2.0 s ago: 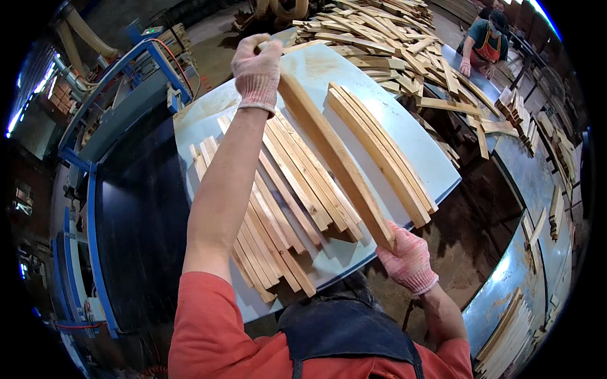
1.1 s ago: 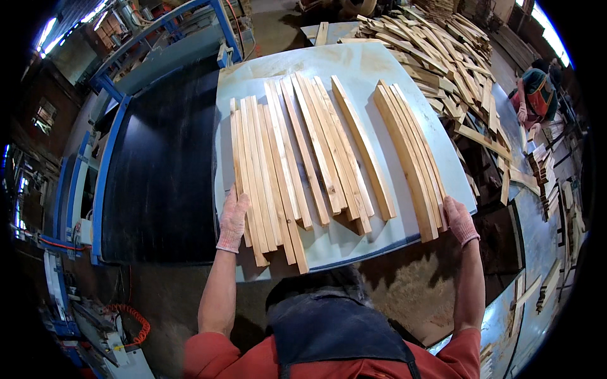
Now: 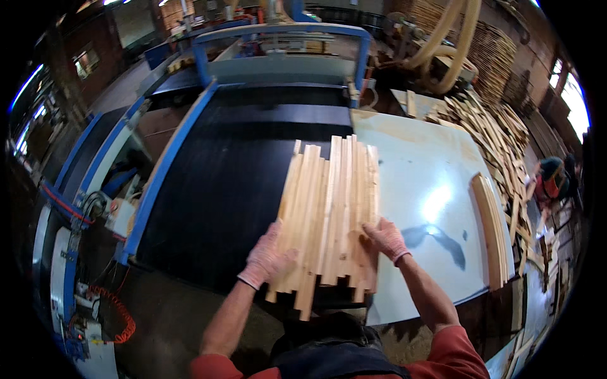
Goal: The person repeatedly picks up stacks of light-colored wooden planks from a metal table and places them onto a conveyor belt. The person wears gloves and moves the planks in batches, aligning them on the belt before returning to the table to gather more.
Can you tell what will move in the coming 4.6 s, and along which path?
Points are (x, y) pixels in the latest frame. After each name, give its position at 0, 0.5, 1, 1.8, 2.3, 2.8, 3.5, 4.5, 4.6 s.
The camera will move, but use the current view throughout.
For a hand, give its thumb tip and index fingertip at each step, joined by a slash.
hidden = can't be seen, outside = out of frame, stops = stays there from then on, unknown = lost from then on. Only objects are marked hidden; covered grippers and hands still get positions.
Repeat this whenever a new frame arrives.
single wooden plank: (373, 216) (223, 177) hidden hidden hidden hidden hidden hidden hidden
batch of wooden planks: (327, 218) (176, 188) (201, 186) hidden hidden hidden hidden hidden hidden
small stack of wooden planks: (491, 227) (491, 227) (491, 227) (485, 248) outside outside outside outside outside
left hand: (295, 252)/(277, 221) (214, 231)/(192, 213) (194, 223)/(188, 214) (407, 283)/(405, 272) (444, 336)/(447, 333) outside (400, 357)/(394, 357) outside outside
right hand: (362, 226)/(372, 229) (202, 209)/(211, 204) (308, 250)/(307, 228) (481, 264)/(491, 254) outside outside outside unknown

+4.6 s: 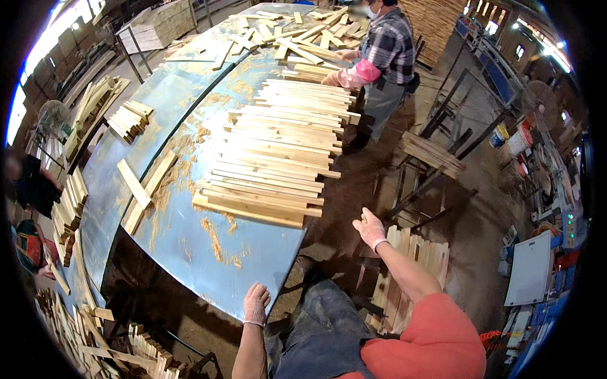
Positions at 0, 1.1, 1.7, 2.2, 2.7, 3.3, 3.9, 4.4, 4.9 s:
wide batch of wooden planks: (270, 173) (259, 179) (251, 190) (250, 190) (255, 200) (200, 305) hidden hidden hidden
left hand: (261, 286)/(259, 286) (249, 222)/(251, 227) (235, 232)/(218, 233) (224, 220)/(219, 224) (234, 231)/(235, 233) (219, 354)/(211, 346) unknown
right hand: (354, 222)/(365, 208) (325, 183)/(335, 171) (314, 199)/(316, 194) (289, 168)/(290, 164) (291, 177)/(291, 182) (223, 247)/(221, 247) outside unknown

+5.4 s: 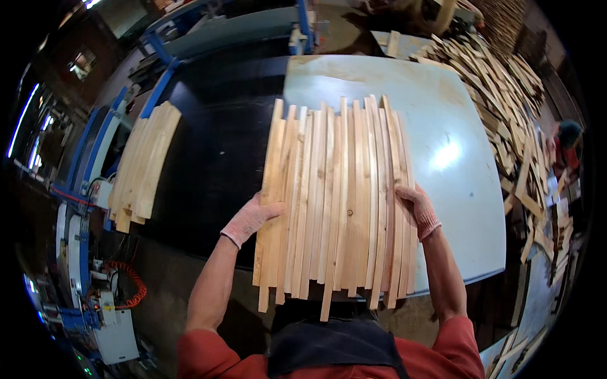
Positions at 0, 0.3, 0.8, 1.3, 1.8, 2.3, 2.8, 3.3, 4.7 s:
wide batch of wooden planks: (337, 199) (262, 190) (194, 174) (178, 176) (176, 177) (183, 176) (193, 173) (171, 172) hidden
wooden plank with a dark knot: (276, 194) (216, 182) (162, 168) (165, 174) (170, 162) (131, 152) (142, 176) (202, 181) (475, 348)
left hand: (284, 206)/(282, 197) (226, 194)/(210, 182) (167, 189)/(158, 176) (168, 200)/(153, 185) (169, 196)/(155, 183) (129, 185)/(136, 185) (141, 211)/(148, 207) (186, 234)/(195, 228) (465, 349)/(457, 352)
right hand: (400, 187)/(395, 179) (325, 174)/(328, 166) (231, 156)/(237, 155) (182, 134)/(192, 117) (168, 110)/(178, 107) (210, 134)/(225, 110) (226, 166)/(238, 160) (196, 204)/(211, 180) (442, 373)/(433, 360)

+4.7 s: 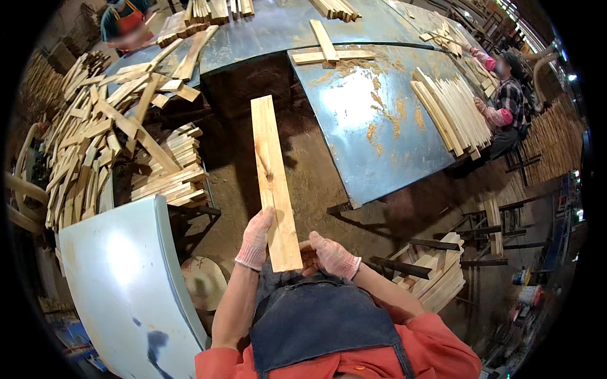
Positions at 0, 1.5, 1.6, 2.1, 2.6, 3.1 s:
wooden plank with a dark knot: (273, 180) (441, 50) stops
left hand: (270, 209)/(282, 210) (262, 128)/(261, 132) (254, 129)/(254, 133) (222, 108)/(221, 110) (225, 75)/(227, 80) (272, 35)/(266, 39)
right hand: (312, 230)/(291, 252) (379, 60)/(378, 63) (346, 78)/(346, 82) (282, 78)/(287, 79) (302, 41)/(303, 42) (346, 13)/(355, 15)

